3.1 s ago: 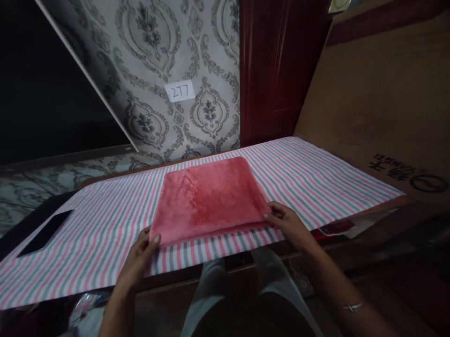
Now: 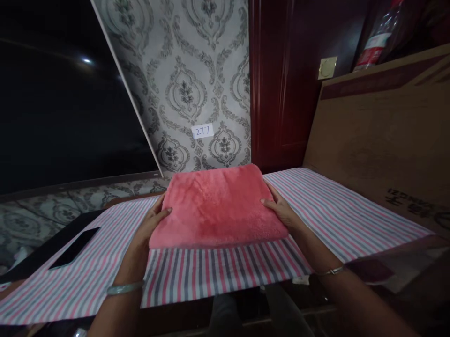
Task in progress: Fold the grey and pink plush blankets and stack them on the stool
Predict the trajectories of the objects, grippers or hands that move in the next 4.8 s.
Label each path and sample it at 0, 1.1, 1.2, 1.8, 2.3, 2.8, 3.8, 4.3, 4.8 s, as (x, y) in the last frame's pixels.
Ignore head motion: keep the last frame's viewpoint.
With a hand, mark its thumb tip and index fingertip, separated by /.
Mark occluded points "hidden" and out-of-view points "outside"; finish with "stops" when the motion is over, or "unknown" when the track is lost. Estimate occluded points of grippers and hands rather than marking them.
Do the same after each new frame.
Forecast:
folded pink plush blanket: (217, 206) (221, 220) stops
right hand: (260, 201)/(260, 182) (277, 238)/(271, 236) (276, 240)/(271, 236) (270, 239)/(269, 239) (276, 235)/(276, 235) (275, 236)/(277, 237) (272, 237)/(274, 242) (275, 239)/(275, 240) (238, 216)/(239, 198)

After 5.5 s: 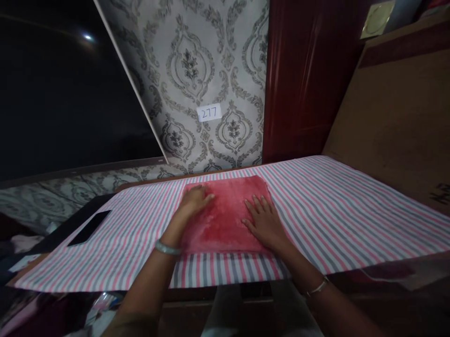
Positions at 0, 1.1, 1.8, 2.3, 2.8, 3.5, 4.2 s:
left hand: (212, 196)/(208, 189) (214, 193)/(209, 185) (198, 214)/(195, 205) (197, 215)/(195, 204) (207, 188)/(205, 179) (212, 195)/(208, 186) (204, 223)/(203, 211)
right hand: (242, 218)/(245, 201) (236, 199)/(241, 187) (219, 198)/(220, 187) (244, 206)/(248, 193) (220, 190)/(218, 181) (241, 191)/(245, 183) (267, 235)/(264, 217)

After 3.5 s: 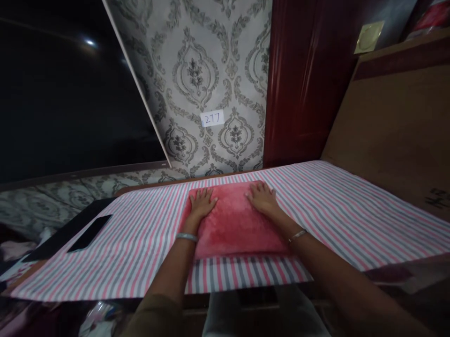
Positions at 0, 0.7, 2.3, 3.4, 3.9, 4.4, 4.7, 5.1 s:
folded pink plush blanket: (231, 218) (231, 218) (233, 217) (238, 233) (237, 238) stops
left hand: (216, 200)/(211, 191) (210, 229)/(208, 216) (177, 203)/(179, 193) (171, 163)/(174, 174) (199, 191)/(199, 202) (193, 194)/(191, 196) (227, 199)/(223, 194) (226, 202)/(222, 195)
right hand: (245, 196)/(249, 188) (273, 241)/(269, 222) (268, 249)/(259, 223) (278, 155)/(275, 149) (261, 188)/(262, 194) (263, 188)/(266, 184) (234, 199)/(234, 192) (237, 202)/(237, 194)

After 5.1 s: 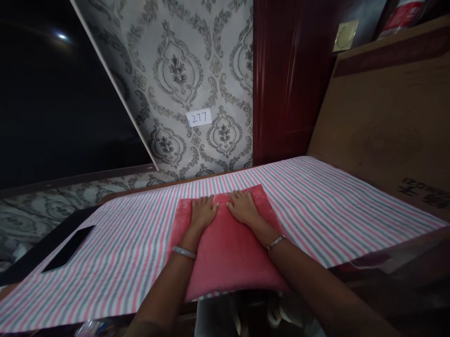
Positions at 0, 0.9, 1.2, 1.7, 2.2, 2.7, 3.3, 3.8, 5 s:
left hand: (217, 203)/(213, 196) (210, 202)/(210, 196) (212, 202)/(212, 196) (235, 217)/(233, 203) (205, 206)/(199, 197) (199, 207)/(196, 199) (200, 208)/(195, 200) (240, 221)/(236, 205) (228, 212)/(226, 199)
right hand: (228, 202)/(228, 194) (217, 211)/(217, 199) (247, 201)/(248, 191) (242, 203)/(240, 193) (244, 205)/(241, 195) (206, 214)/(201, 204) (247, 201)/(248, 191) stops

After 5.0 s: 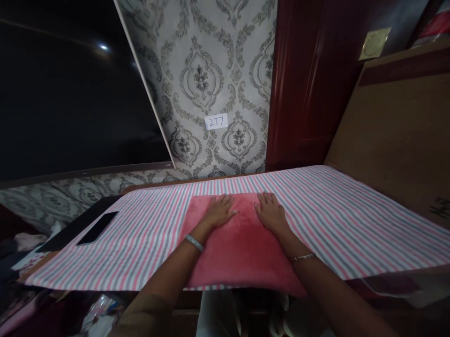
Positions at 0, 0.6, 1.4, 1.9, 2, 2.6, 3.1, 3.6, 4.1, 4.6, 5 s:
folded pink plush blanket: (238, 237) (230, 238) (230, 232) (237, 235) (237, 235) (235, 234) (233, 234) (235, 235) (234, 233) stops
left hand: (237, 211)/(236, 199) (198, 206)/(197, 204) (194, 205)/(185, 199) (196, 207)/(190, 205) (194, 208)/(194, 208) (192, 232)/(192, 221) (179, 272)/(181, 260) (181, 272)/(183, 265) (183, 266)/(184, 266) (197, 243)/(190, 223) (216, 241)/(211, 223)
right hand: (257, 203)/(258, 194) (265, 202)/(268, 192) (281, 213)/(275, 211) (287, 220)/(279, 218) (285, 222)/(278, 218) (291, 232)/(288, 224) (309, 280)/(311, 276) (321, 273)/(322, 276) (306, 264)/(310, 271) (280, 245)/(278, 224) (263, 237)/(263, 219)

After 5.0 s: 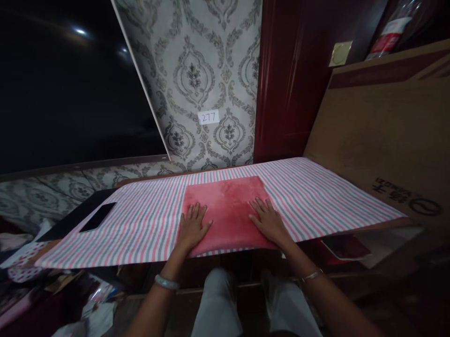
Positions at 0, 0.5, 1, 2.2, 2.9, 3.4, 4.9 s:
folded pink plush blanket: (226, 212) (224, 214) (226, 213) (216, 226) (217, 211) (228, 207) (229, 210)
left hand: (210, 222)/(206, 208) (190, 211)/(185, 202) (190, 207)/(187, 200) (192, 254)/(190, 255) (180, 207)/(182, 204) unknown
right hand: (250, 216)/(250, 202) (258, 208)/(263, 197) (259, 203)/(259, 196) unknown

